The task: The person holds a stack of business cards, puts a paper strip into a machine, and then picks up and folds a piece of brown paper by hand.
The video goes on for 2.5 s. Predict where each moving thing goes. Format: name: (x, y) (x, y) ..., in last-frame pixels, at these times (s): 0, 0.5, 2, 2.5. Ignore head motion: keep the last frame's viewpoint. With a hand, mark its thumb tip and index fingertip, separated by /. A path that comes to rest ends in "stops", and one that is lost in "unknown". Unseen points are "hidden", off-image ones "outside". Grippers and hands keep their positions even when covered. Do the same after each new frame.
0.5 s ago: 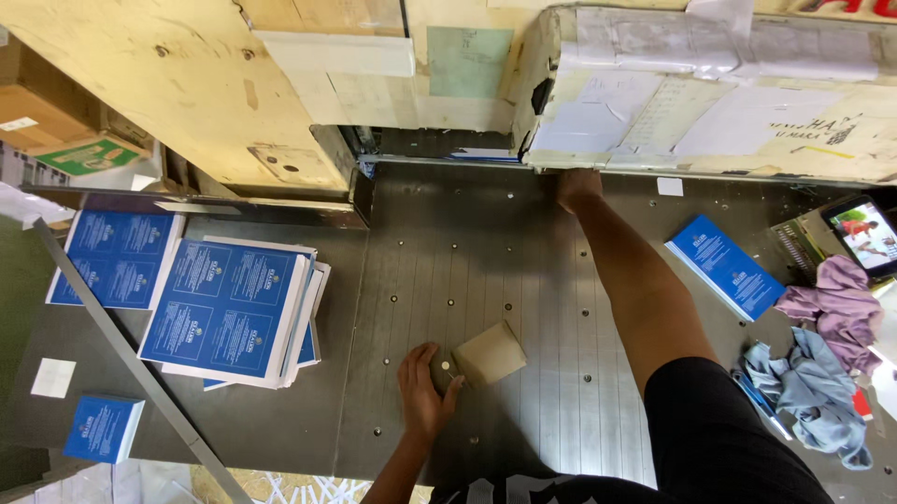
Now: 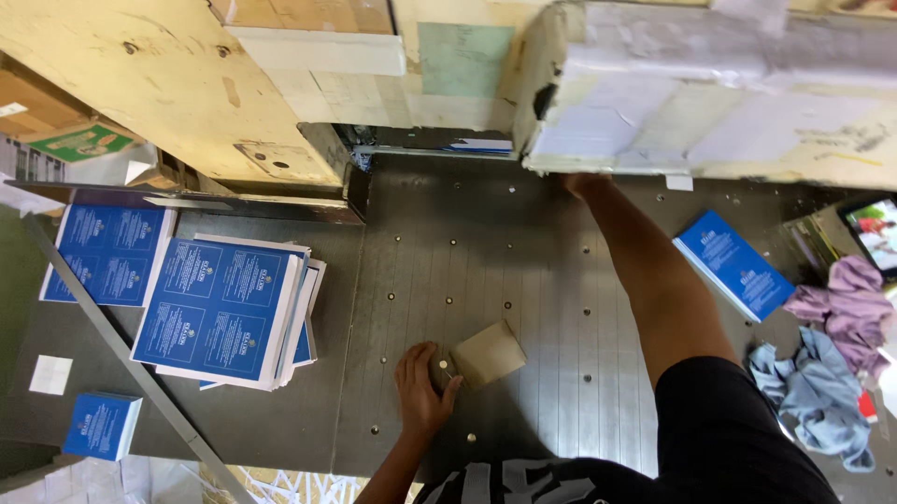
left hand: (460, 383)/(433, 354) (423, 479)/(417, 503) (403, 451)/(411, 475) (403, 452)/(410, 479)
right hand: (551, 175)/(563, 169) (763, 368)/(796, 364) (839, 487)/outside (834, 486)/outside

